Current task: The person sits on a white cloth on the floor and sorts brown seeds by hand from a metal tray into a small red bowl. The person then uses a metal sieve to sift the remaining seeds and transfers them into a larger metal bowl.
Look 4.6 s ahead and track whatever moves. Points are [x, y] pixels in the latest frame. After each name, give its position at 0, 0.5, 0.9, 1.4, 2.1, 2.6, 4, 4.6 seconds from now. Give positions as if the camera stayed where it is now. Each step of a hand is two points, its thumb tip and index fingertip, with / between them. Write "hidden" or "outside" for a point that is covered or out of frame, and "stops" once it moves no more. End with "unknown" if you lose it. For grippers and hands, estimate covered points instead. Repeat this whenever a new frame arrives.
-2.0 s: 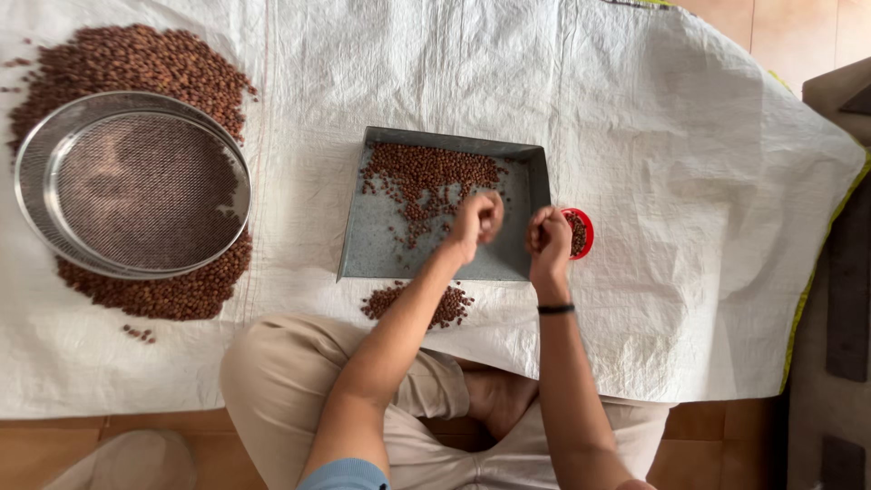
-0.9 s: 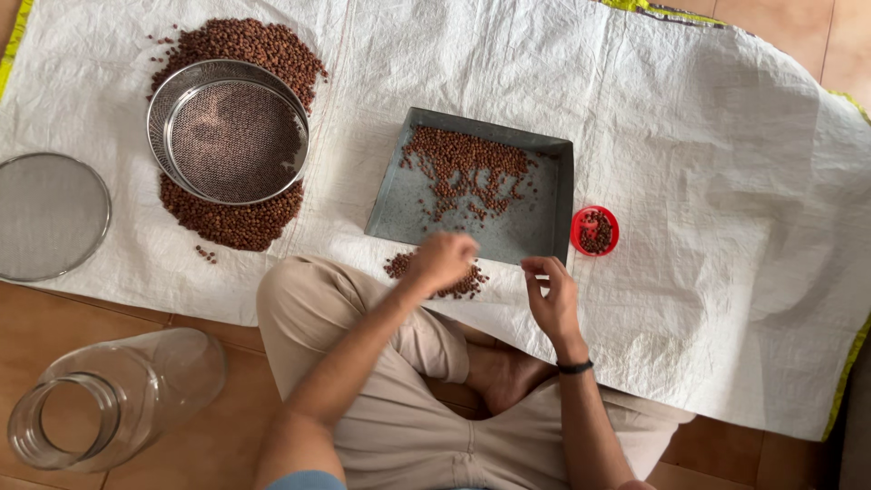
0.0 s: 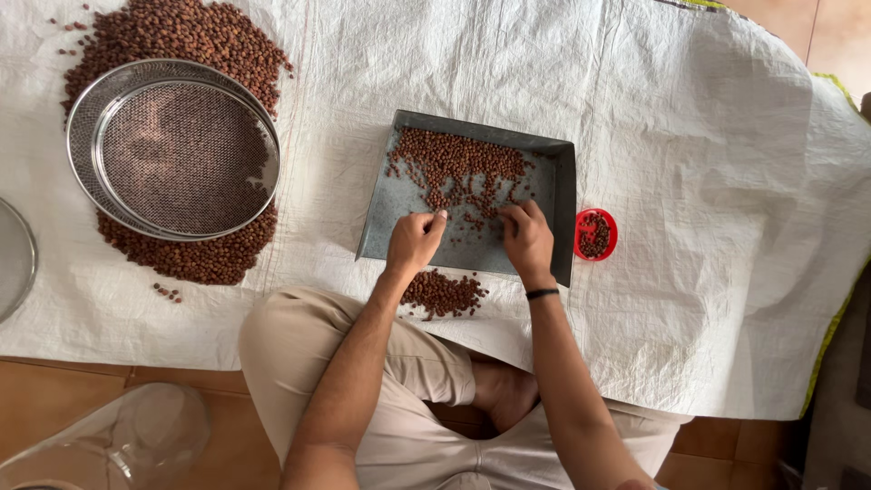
left hand: [444, 213]/[434, 242] [447, 216]/[435, 244] [447, 217]/[437, 244] [442, 210]/[427, 238] [452, 222]/[456, 258] [399, 201]/[397, 188] [429, 222]/[426, 223] [345, 184]/[357, 201]
right hand: [508, 217]/[505, 212] [518, 222]/[519, 219] [499, 215]/[502, 215] [503, 213]/[502, 208] [482, 242]/[478, 234] [516, 250]/[504, 235] [481, 243]/[477, 217] [448, 256]/[431, 237]

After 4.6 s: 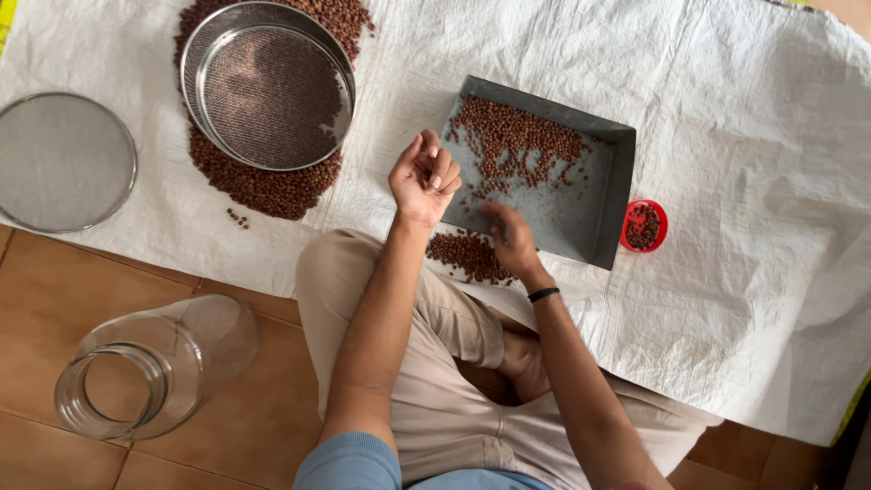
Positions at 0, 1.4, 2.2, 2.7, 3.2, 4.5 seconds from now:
left hand: [417, 137]/[427, 155] [466, 171]/[464, 176] [469, 184]/[469, 176] [478, 192]/[483, 182] [476, 195]/[477, 191] [506, 206]/[500, 218]
right hand: [500, 228]/[487, 206] [510, 218]/[497, 203] [542, 215]/[534, 200] [521, 219]/[517, 206] [506, 200]/[510, 195] [522, 243]/[529, 238]

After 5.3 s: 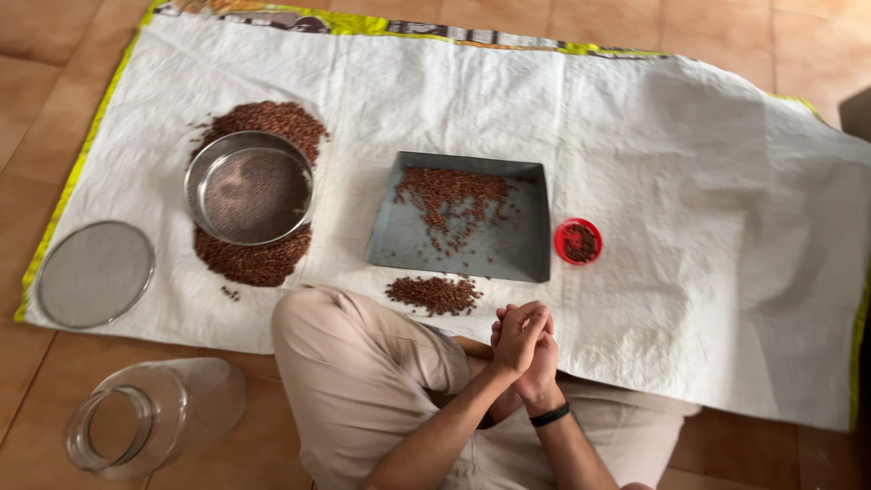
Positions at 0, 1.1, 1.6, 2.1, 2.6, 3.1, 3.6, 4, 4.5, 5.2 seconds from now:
left hand: [541, 313]/[546, 337] [503, 331]/[503, 334] [494, 318]/[492, 322] [427, 254]/[424, 232] [443, 251]/[448, 246] [452, 257]/[453, 245] [446, 248]/[448, 243] [429, 256]/[437, 248] [431, 278]/[438, 271] [439, 281]/[453, 276]
right hand: [539, 317]/[521, 307] [644, 243]/[620, 239] [671, 268]/[643, 266] [483, 277]/[485, 253] [499, 255]/[494, 238] [488, 252]/[477, 231] [492, 256]/[481, 233] [502, 254]/[492, 242] [484, 268]/[472, 254] [488, 282]/[468, 266]

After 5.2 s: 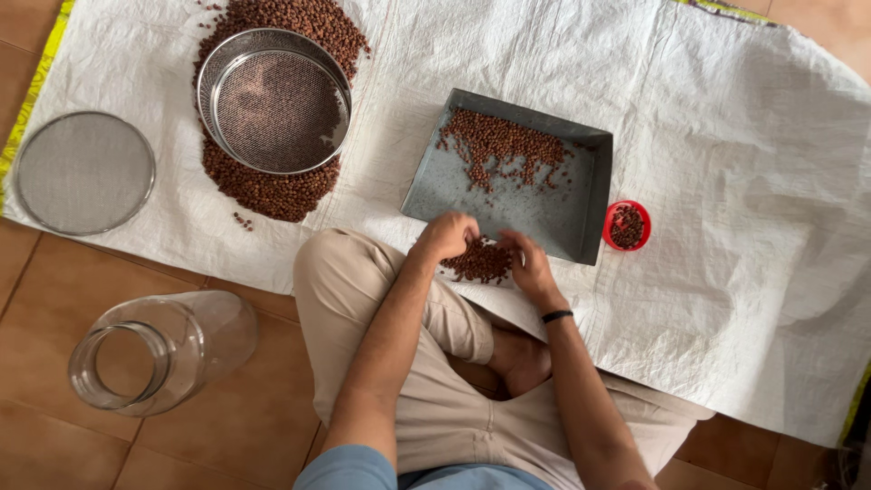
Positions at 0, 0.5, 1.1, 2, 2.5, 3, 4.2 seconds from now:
left hand: [458, 238]/[475, 235] [475, 245]/[490, 243] [479, 218]/[490, 216] [454, 193]/[457, 174] [454, 175]/[450, 142] [461, 173]/[466, 154] [471, 160]/[468, 147]
right hand: [516, 251]/[500, 232] [539, 253]/[532, 236] [529, 249]/[525, 233] [531, 228]/[522, 217] [489, 172]/[480, 141] [531, 204]/[523, 189] [493, 152]/[496, 151]

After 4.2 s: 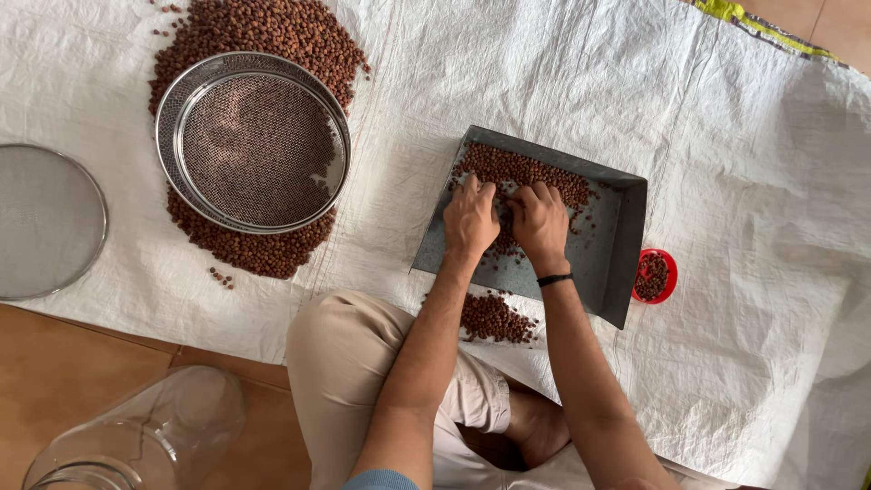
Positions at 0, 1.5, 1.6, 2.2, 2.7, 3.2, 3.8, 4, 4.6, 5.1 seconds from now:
left hand: [489, 205]/[487, 191] [493, 199]/[491, 194] [493, 199]/[489, 195] [502, 186]/[498, 193] [508, 193]/[500, 197] [495, 186]/[491, 184] [499, 195]/[500, 187] [503, 192]/[500, 194] [540, 216]/[542, 235] [566, 308]/[577, 326]
right hand: [515, 200]/[519, 200] [515, 209]/[516, 207] [510, 212]/[515, 210] [571, 211]/[565, 210] [541, 206]/[541, 203] [577, 203]/[575, 207] [534, 205]/[531, 204] [530, 210]/[524, 205] [584, 237]/[571, 249] [586, 353]/[585, 347]

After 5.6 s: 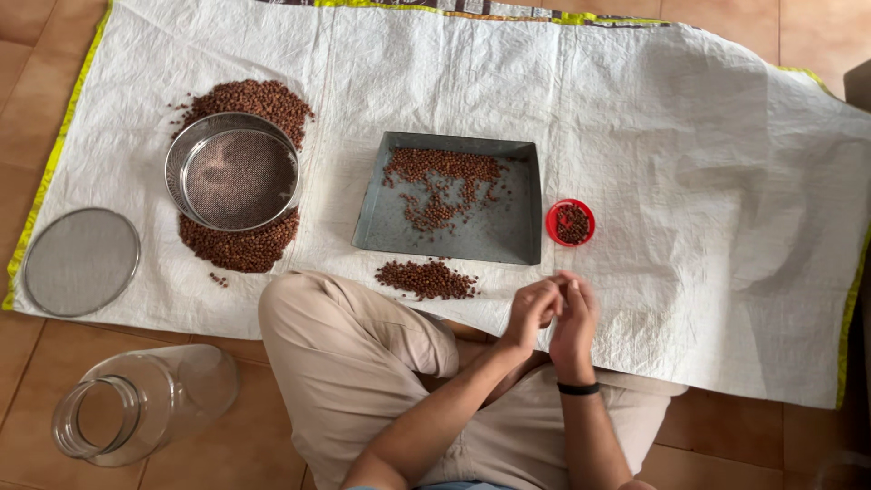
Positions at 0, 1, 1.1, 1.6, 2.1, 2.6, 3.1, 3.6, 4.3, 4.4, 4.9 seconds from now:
left hand: [548, 286]/[554, 308] [436, 302]/[442, 306] [410, 277]/[416, 271] [411, 228]/[409, 210] [418, 221]/[417, 212] [429, 220]/[432, 205] [427, 218]/[435, 208] [430, 224]/[429, 207] [432, 219]/[430, 206] [435, 211]/[431, 213] [475, 282]/[472, 296]
right hand: [576, 280]/[562, 271] [615, 204]/[589, 202] [625, 208]/[600, 205] [463, 237]/[465, 226] [481, 217]/[475, 212] [443, 210]/[441, 206] [458, 200]/[452, 201] [438, 207]/[436, 199] [486, 249]/[475, 253] [480, 260]/[470, 266] [445, 282]/[439, 274]

